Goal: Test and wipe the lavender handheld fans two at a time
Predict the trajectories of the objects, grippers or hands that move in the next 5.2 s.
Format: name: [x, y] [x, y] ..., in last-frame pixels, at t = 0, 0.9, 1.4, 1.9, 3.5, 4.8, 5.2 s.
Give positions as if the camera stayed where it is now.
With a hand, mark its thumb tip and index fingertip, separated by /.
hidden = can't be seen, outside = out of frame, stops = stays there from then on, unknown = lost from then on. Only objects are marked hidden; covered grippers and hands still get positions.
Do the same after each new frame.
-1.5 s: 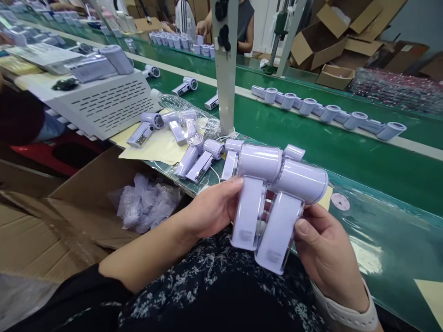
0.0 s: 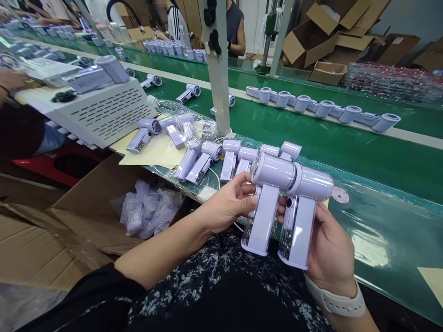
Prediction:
lavender handheld fan: [267, 196] hidden hidden [246, 252] [348, 205] [343, 229] [343, 229]
lavender handheld fan: [304, 210] hidden hidden [318, 265] [366, 213] hidden hidden
lavender handheld fan: [229, 158] [229, 158] [229, 158] [229, 158] [209, 169] hidden [167, 214]
lavender handheld fan: [244, 160] [244, 160] [244, 160] [244, 160] [244, 160] hidden [195, 202]

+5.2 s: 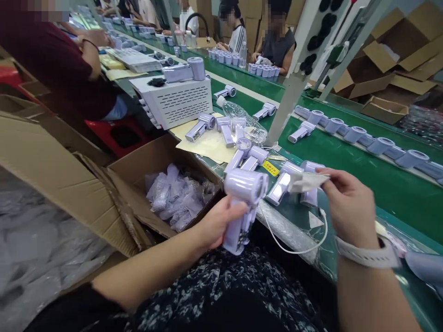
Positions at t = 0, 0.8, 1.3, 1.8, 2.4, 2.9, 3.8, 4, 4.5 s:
lavender handheld fan: [240, 205] [283, 223] [268, 211] [272, 197] [299, 199] [274, 190] [288, 206] [289, 204] [342, 243]
lavender handheld fan: [255, 201] [293, 205] [288, 199] [283, 193] [302, 190] [288, 184] [297, 192] [296, 190] [333, 209]
off-white wiping cloth: [307, 183] [301, 224] [314, 185] [310, 203] stops
white charging cable: [294, 252] [294, 252] [294, 252] [296, 254] [269, 266] [264, 267] [265, 270] [263, 265] hidden
left hand: [249, 206]/[251, 206] [295, 254]/[287, 209] [286, 238]/[270, 202] [255, 190]/[268, 200] [258, 170]/[285, 194] [247, 163]/[274, 193] [245, 181]/[276, 205] [248, 187]/[278, 207] [300, 253]/[294, 200]
right hand: [315, 179]/[309, 178] [305, 209]/[306, 174] [326, 172]/[330, 160] [316, 214]/[320, 218] [281, 243]/[281, 267] [279, 251]/[276, 268] [292, 237]/[286, 268] [286, 232]/[279, 258] [309, 226]/[306, 201]

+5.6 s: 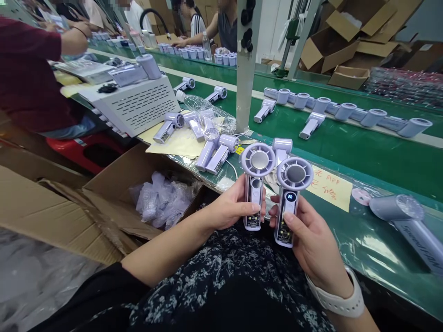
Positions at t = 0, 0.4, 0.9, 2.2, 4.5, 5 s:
lavender handheld fan: [255, 184] [250, 181] [249, 182] [264, 190] [260, 199] [222, 143]
left hand: [264, 210]/[258, 187] [260, 195]/[255, 181] [259, 194]/[252, 185] [267, 200]/[270, 190] [270, 176]/[257, 151] [215, 85]/[214, 90]
right hand: [283, 207]/[277, 192] [289, 206]/[279, 197] [284, 207]/[275, 200] [308, 193]/[287, 196] unknown

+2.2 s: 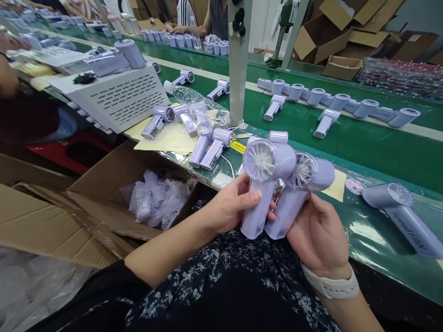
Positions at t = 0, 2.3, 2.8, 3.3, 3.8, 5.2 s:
lavender handheld fan: [262, 184] [258, 195] [216, 135] [214, 150] [281, 202] outside
lavender handheld fan: [296, 192] hidden hidden hidden [290, 220] outside
left hand: [266, 196]/[268, 184] [268, 170]/[253, 144] [204, 64]/[204, 75] [212, 94]/[218, 95] [286, 184]/[266, 155] [255, 183]/[268, 182]

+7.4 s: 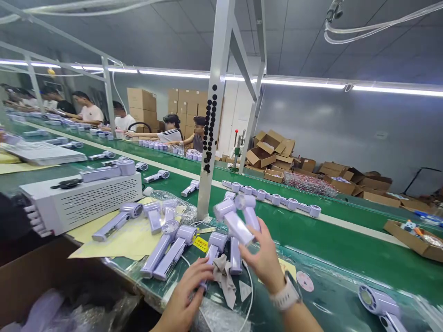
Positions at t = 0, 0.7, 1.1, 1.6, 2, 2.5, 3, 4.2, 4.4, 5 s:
lavender handheld fan: [249, 212] [188, 324] [177, 280] [189, 287] [191, 274] [187, 276] [224, 307] [212, 323] [215, 327] [216, 325]
lavender handheld fan: [233, 219] outside [155, 283] [181, 288] [175, 281] [171, 292] [189, 286] [199, 301] [198, 296] [202, 304]
white charging cable: [248, 309] outside outside outside outside outside hidden hidden hidden hidden
left hand: [209, 291]/[217, 281] [150, 324]/[178, 329] [130, 281]/[171, 282] [158, 280]/[197, 286] [157, 258]/[188, 280] [147, 285]/[190, 288] [190, 306]/[204, 287] outside/[213, 303] [205, 312]/[209, 294] [210, 319]/[210, 314]
right hand: [239, 247]/[243, 227] [243, 261]/[245, 259] [237, 302]/[238, 294] outside outside outside outside/[221, 318] outside/[227, 317] [238, 330]/[230, 322] [244, 320]/[232, 317]

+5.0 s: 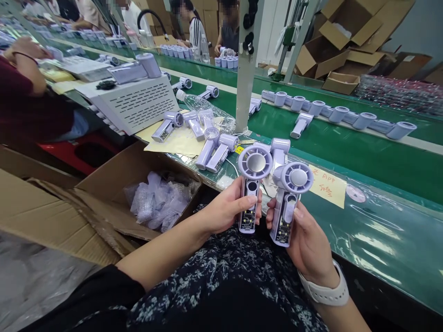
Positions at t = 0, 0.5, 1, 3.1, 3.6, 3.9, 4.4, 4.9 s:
lavender handheld fan: [289, 201] [295, 202] [301, 210] hidden hidden [406, 254] [291, 221] [295, 220]
lavender handheld fan: [251, 186] [249, 185] [260, 194] [205, 161] [226, 125] [243, 182] [255, 214] [284, 191]
left hand: [261, 197]/[257, 194] [265, 197]/[252, 184] [255, 193]/[255, 183] [223, 147]/[220, 137] [214, 97]/[198, 89] [254, 138]/[237, 128] [257, 178]/[247, 166] [287, 198]/[278, 165]
right hand: [291, 204]/[276, 200] [297, 204]/[285, 201] [314, 207]/[289, 200] unknown

